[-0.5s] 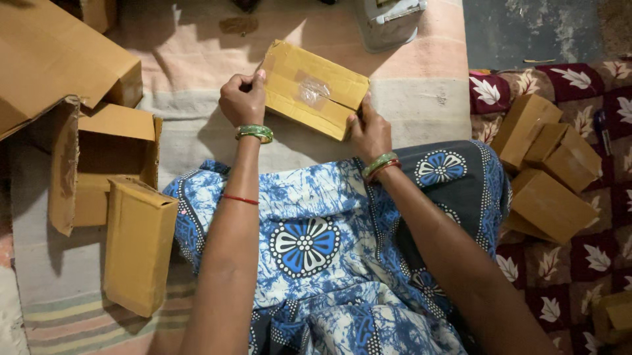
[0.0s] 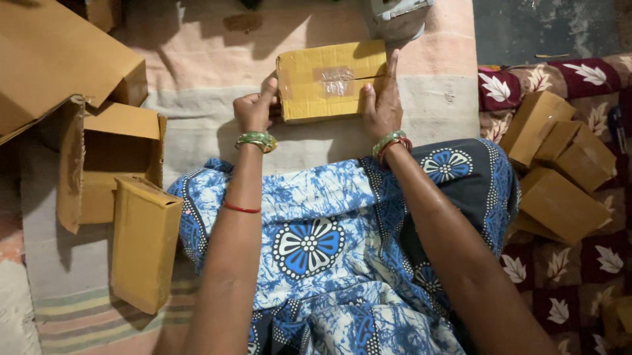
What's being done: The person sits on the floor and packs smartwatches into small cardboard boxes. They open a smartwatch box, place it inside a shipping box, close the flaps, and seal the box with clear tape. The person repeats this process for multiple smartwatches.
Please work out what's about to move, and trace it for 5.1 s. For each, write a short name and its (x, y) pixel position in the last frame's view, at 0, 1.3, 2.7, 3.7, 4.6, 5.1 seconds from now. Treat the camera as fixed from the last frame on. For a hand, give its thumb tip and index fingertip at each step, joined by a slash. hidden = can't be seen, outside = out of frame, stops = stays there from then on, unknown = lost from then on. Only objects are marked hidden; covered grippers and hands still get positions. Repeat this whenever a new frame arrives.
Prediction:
small taped cardboard box: (332, 81) (335, 82) (338, 98) (550, 94) (610, 212) (610, 212)
open cardboard box with torn flap: (112, 165) (112, 165) (112, 165) (112, 165) (138, 167) (158, 152)
left hand: (275, 79)/(274, 104) (293, 86)/(278, 86) (284, 107)/(282, 97) (241, 114)/(248, 111) (186, 150)/(205, 140) (227, 128)/(249, 120)
right hand: (370, 87)/(395, 56) (302, 101)/(298, 70) (307, 122)/(316, 82) (583, 165)/(571, 143) (498, 152)/(502, 146) (425, 125)/(432, 113)

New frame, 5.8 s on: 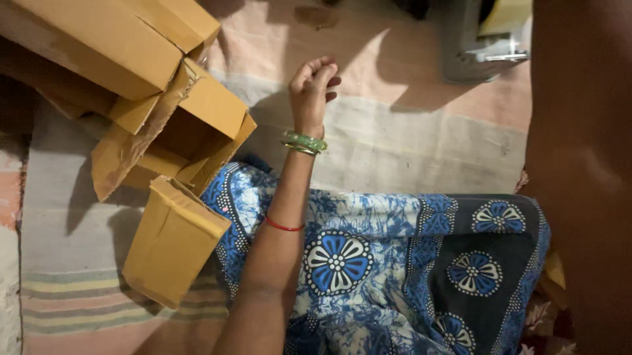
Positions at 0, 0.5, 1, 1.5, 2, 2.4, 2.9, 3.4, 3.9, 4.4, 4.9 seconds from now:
black smartwatch box lid: hidden (417, 55) (415, 98) (417, 85) (434, 79) (422, 88) (432, 84) stops
white smartwatch box tray: hidden hidden (386, 103) (370, 103) (347, 86) (322, 61) (362, 88) (328, 68) (328, 68) (377, 103) (379, 108)
white paper manual: hidden hidden hidden hidden (367, 81) (350, 56) (396, 74) (453, 74) (418, 84) (425, 106) (425, 106)
black watch strap: hidden hidden hidden hidden hidden hidden hidden (356, 66) (355, 65) (389, 113) (383, 133)
left hand: (331, 67)/(331, 61) (345, 76)/(355, 65) (374, 101)/(382, 95) (359, 102)/(363, 96) (327, 80)/(318, 74) (292, 54)/(276, 42) (349, 88)/(336, 73) (304, 70)/(288, 58) (297, 68)/(279, 54) (361, 92)/(357, 77) (364, 97)/(362, 81)
right hand: (444, 2)/outside (413, 104)/(446, 59) (398, 140)/(412, 108) (402, 129)/(413, 96) (413, 119)/(434, 84) (403, 115)/(425, 90) (389, 111)/(400, 90) (450, 91)/(461, 78) (429, 99)/(433, 92) (399, 132)/(404, 82) (383, 133)/(405, 109)

